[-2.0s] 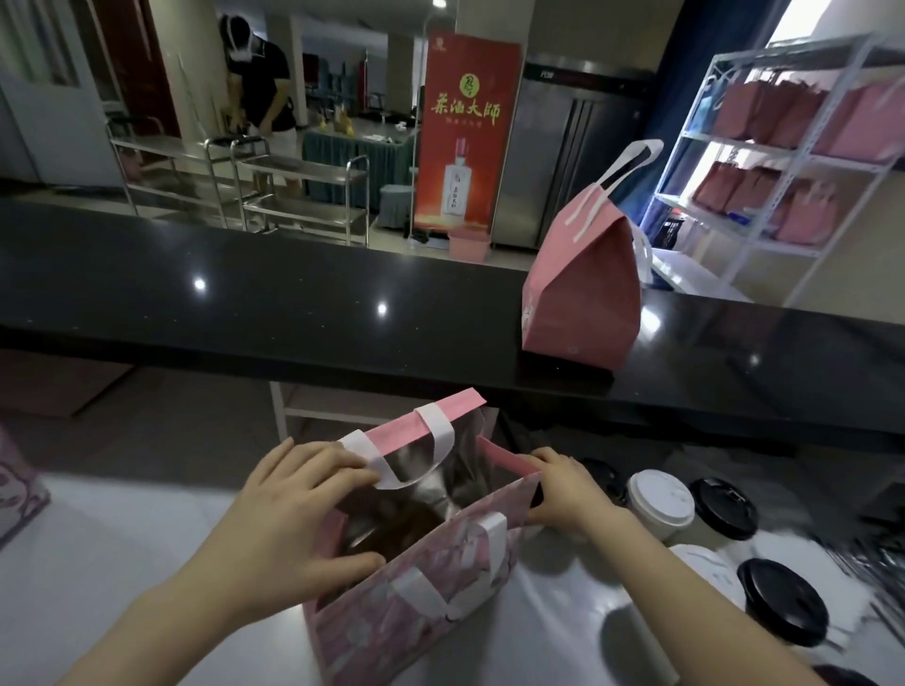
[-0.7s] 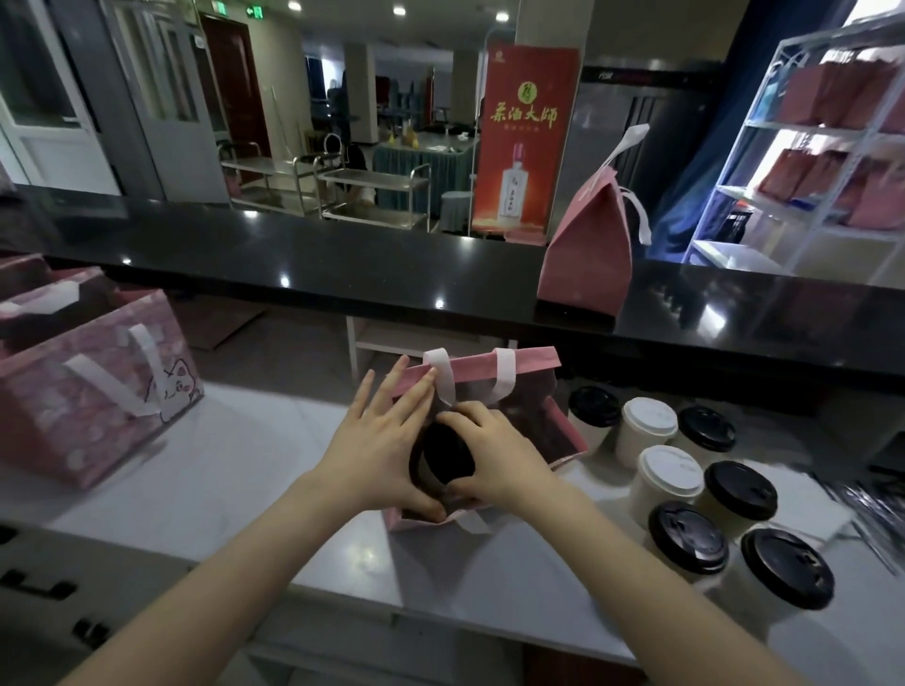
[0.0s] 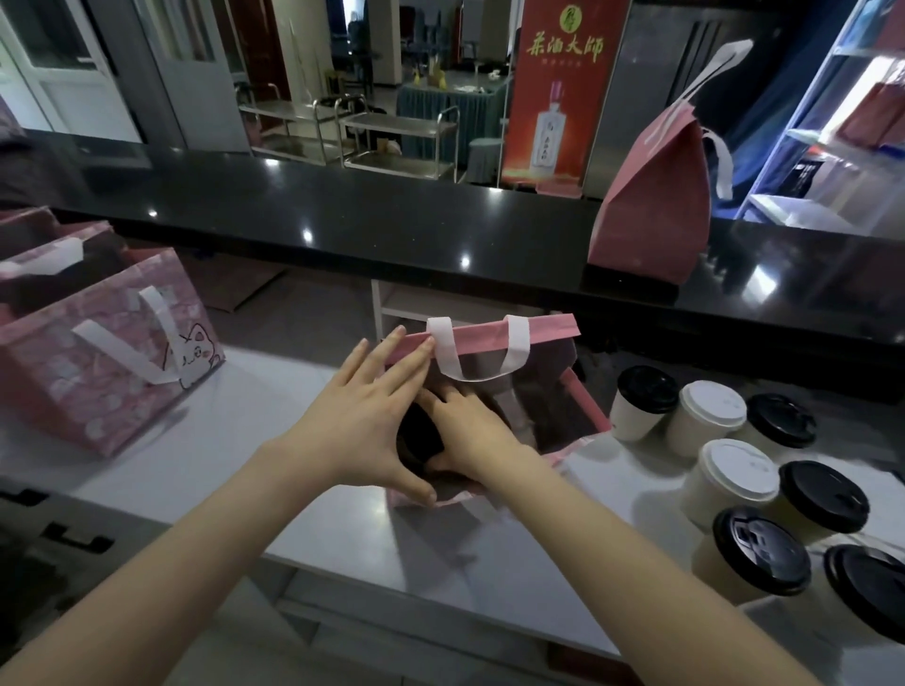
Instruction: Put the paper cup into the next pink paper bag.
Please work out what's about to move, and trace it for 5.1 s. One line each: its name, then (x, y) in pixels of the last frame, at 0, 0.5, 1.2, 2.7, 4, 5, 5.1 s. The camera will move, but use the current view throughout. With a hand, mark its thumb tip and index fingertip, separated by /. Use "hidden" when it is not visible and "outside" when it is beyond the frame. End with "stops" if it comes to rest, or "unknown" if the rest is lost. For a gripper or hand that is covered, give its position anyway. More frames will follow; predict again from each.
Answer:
pink paper bag with white handles: (495, 410) (489, 414) (472, 404) (490, 430) (462, 408) (482, 428) (481, 425)
paper cup with black lid: (419, 438) (419, 448) (415, 448) hidden hidden (437, 441) (437, 441)
brown paper cup with black lid: (749, 559) (749, 559) (749, 559) (751, 576) (504, 321) (493, 437) (491, 436)
left hand: (443, 492)/(432, 345) (428, 487)/(424, 346) (416, 464)/(412, 337) (492, 404)/(490, 377) (472, 428)/(460, 322) (462, 500)/(453, 362) (463, 503)/(458, 363)
right hand: (432, 466)/(413, 390) (440, 467)/(413, 406) (427, 449)/(402, 401) (764, 601)/(740, 501) (503, 353)/(499, 267) (517, 461)/(492, 389) (515, 455)/(487, 389)

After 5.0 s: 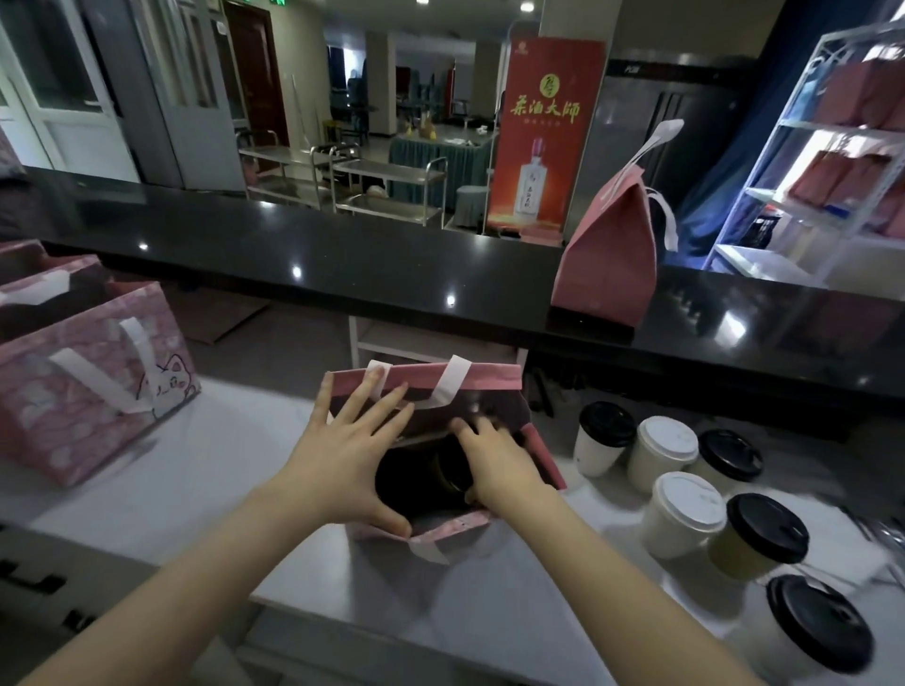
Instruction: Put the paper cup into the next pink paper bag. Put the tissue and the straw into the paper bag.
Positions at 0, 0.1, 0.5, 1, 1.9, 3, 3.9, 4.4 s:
pink paper bag with white handles: (438, 455) (439, 452) (438, 448) (433, 439) (410, 434) (581, 424) hidden hidden
brown paper cup with black lid: (454, 467) (451, 465) (443, 464) (441, 464) (431, 417) hidden hidden hidden
white tissue: (834, 537) (834, 537) (834, 537) (834, 537) (834, 537) (834, 537) (817, 555) (868, 526)
left hand: (416, 526)/(415, 393) (418, 529)/(419, 394) (416, 527)/(413, 389) (413, 511)/(411, 380) (409, 438)/(413, 359) (835, 474)/(835, 467) (812, 518)/(816, 500) (853, 501)/(857, 492)
right hand: (477, 490)/(455, 421) (474, 485)/(450, 420) (467, 476)/(442, 421) (462, 468)/(442, 428) (499, 429)/(501, 415) (871, 479)/(853, 469) (837, 539)/(837, 527) (891, 530)/(894, 518)

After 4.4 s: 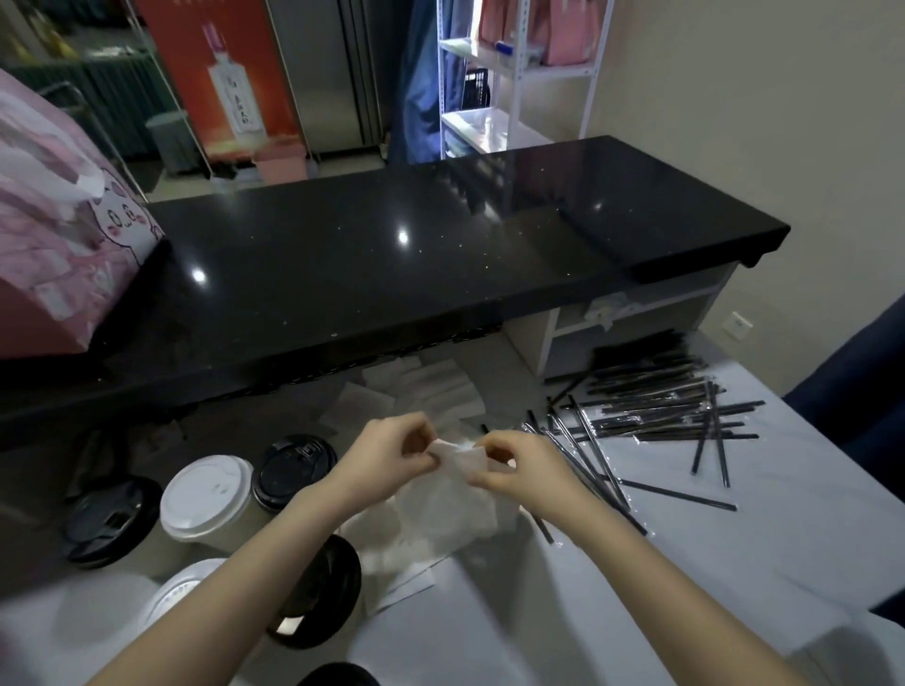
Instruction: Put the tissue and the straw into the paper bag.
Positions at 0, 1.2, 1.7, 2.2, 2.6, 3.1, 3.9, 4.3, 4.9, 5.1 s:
white tissue: (450, 488) outside outside outside stops
wrapped black straws: hidden hidden hidden hidden hidden hidden (566, 471) (573, 466) (480, 435) (351, 435)
left hand: (434, 461)/(430, 452) outside outside outside outside (429, 472)/(439, 462) (551, 456)/(557, 450) (550, 463)/(553, 453) (458, 434)/(470, 422) (321, 439)/(335, 424)
right hand: (471, 480)/(472, 464) outside outside outside outside (530, 472)/(528, 457) (584, 485)/(583, 475) (595, 471)/(589, 461) (508, 436)/(492, 421) (381, 432)/(356, 408)

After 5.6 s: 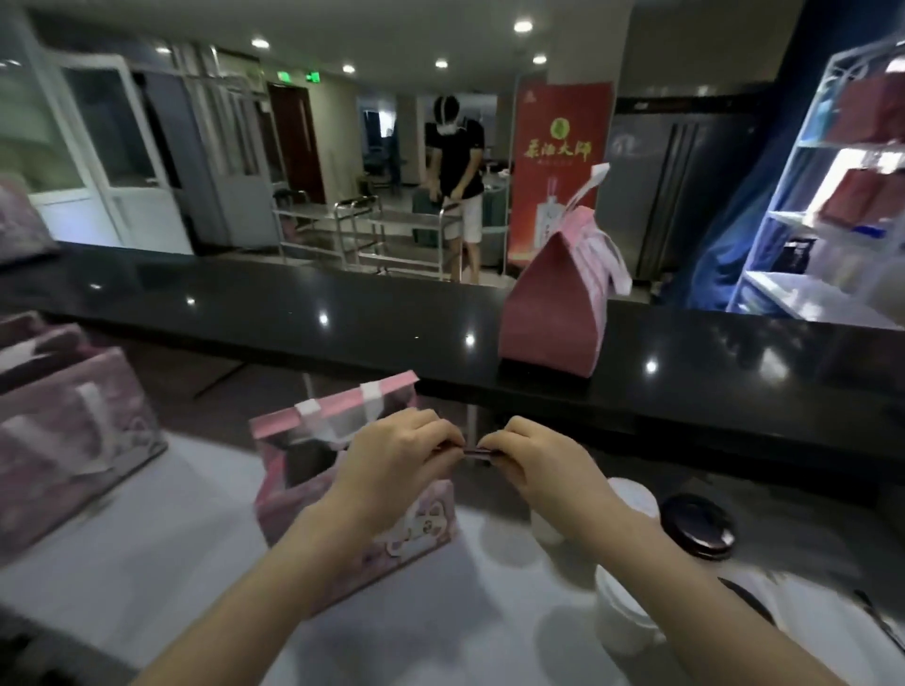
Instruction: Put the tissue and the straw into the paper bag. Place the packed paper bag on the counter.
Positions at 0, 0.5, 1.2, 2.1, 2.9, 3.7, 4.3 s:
pink paper bag with white handles: (353, 495) (391, 508) (371, 512) (410, 506) stops
wrapped black straws: (478, 454) (322, 371) (324, 455) (355, 438) hidden hidden hidden
left hand: (458, 456)/(458, 445) (304, 470)/(306, 431) (280, 476)/(279, 408) (295, 465)/(317, 378) (317, 426)/(316, 409) (302, 434)/(307, 426) (308, 419)/(322, 401)
right hand: (486, 449)/(471, 431) (359, 390)/(346, 376) (363, 441)/(344, 437) (405, 385)/(403, 381) (416, 452)/(408, 409) (423, 447)/(416, 439) (420, 427)/(406, 403)

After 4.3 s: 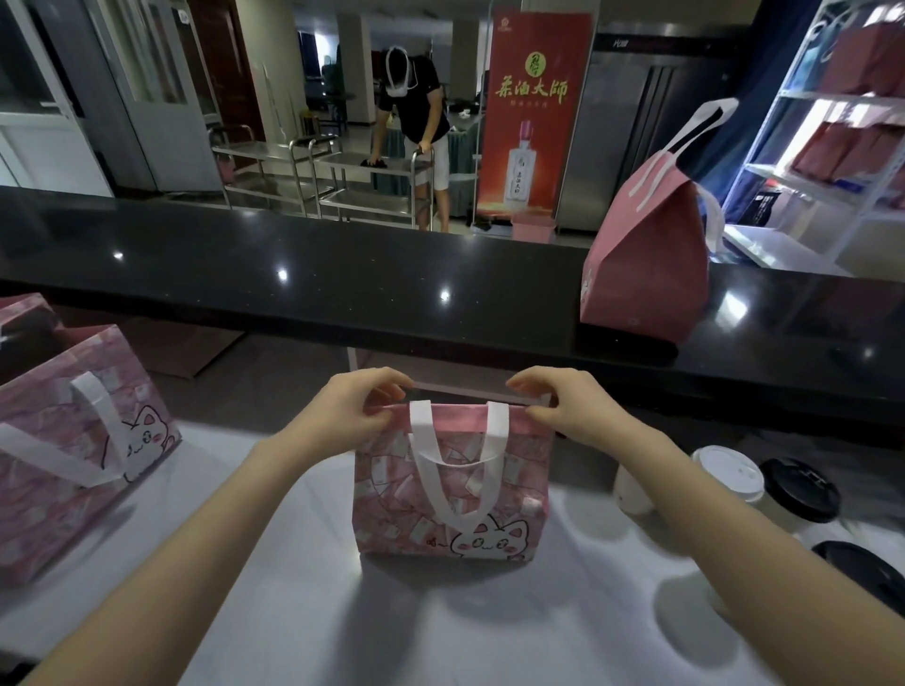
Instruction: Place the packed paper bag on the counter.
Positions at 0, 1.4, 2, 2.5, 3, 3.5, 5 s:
pink paper bag with white handles: (452, 481) (453, 481) (460, 482) (489, 528) (474, 532) (467, 521) (532, 261)
left hand: (396, 409)/(411, 386) (382, 418)/(384, 402) (383, 455)/(377, 463) (476, 578)/(461, 589) (424, 680)/(390, 570) outside/(387, 570) (489, 292)/(466, 225)
right hand: (530, 411)/(508, 383) (524, 423)/(519, 406) (536, 428)/(544, 392) (517, 640)/(521, 569) outside/(525, 607) outside/(527, 594) (543, 291)/(563, 238)

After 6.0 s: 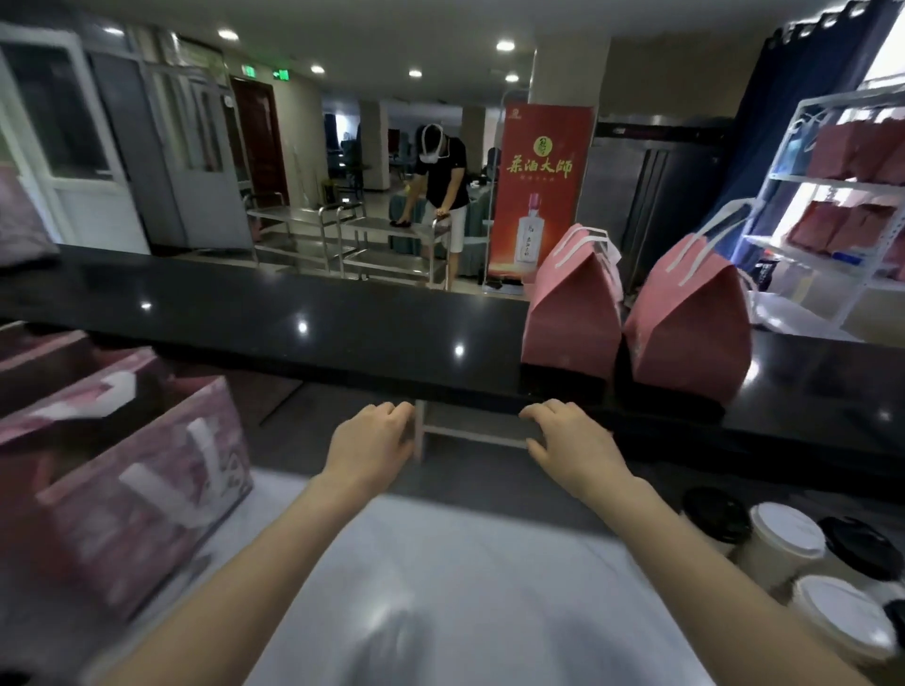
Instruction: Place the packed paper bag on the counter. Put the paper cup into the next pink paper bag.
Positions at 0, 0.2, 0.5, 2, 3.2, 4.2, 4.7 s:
pink paper bag with white handles: (141, 488) (141, 488) (141, 488) (521, 563) (591, 524) (604, 536) (594, 529)
white paper cup with black lid: (713, 519) (713, 519) (713, 519) (713, 519) (708, 526) (796, 511) (650, 585)
left hand: (414, 432)/(413, 413) (295, 488)/(292, 468) (78, 519)/(75, 508) (508, 554)/(493, 482) (583, 462)/(584, 431) (660, 630)/(622, 470) (606, 566)/(591, 457)
right hand: (524, 432)/(519, 403) (421, 468)/(412, 444) (228, 486)/(221, 457) (626, 613)/(622, 608) (722, 548)/(699, 474) (863, 578)/(831, 471) (676, 625)/(640, 539)

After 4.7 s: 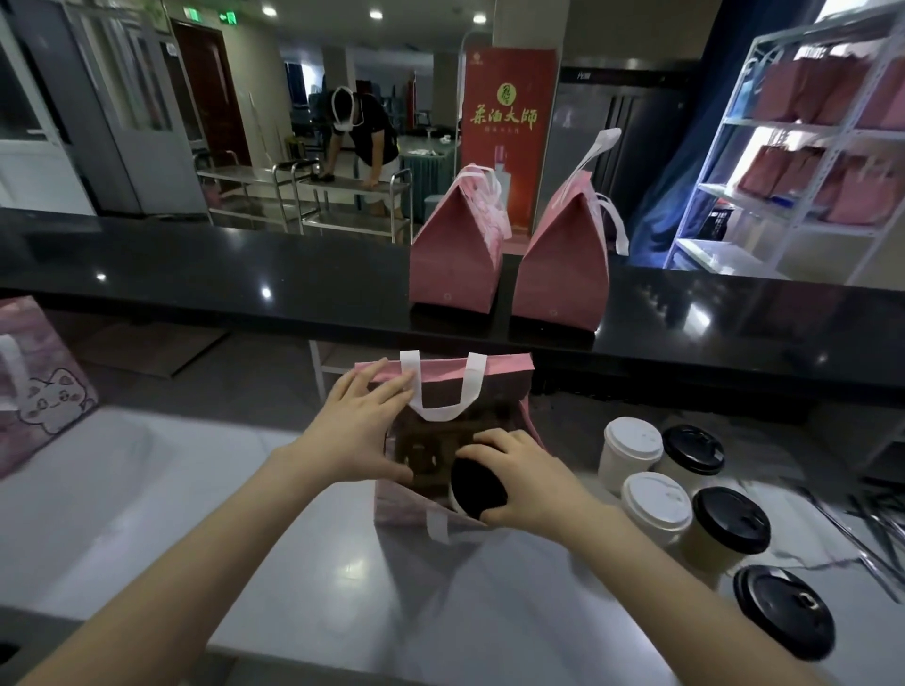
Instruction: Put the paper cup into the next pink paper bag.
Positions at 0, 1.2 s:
pink paper bag with white handles: (450, 446) (440, 421)
white paper cup with black lid: (478, 485) (411, 442)
left hand: (421, 466)/(420, 375) (405, 465)/(401, 371)
right hand: (476, 510)/(456, 443) (425, 463)/(405, 417)

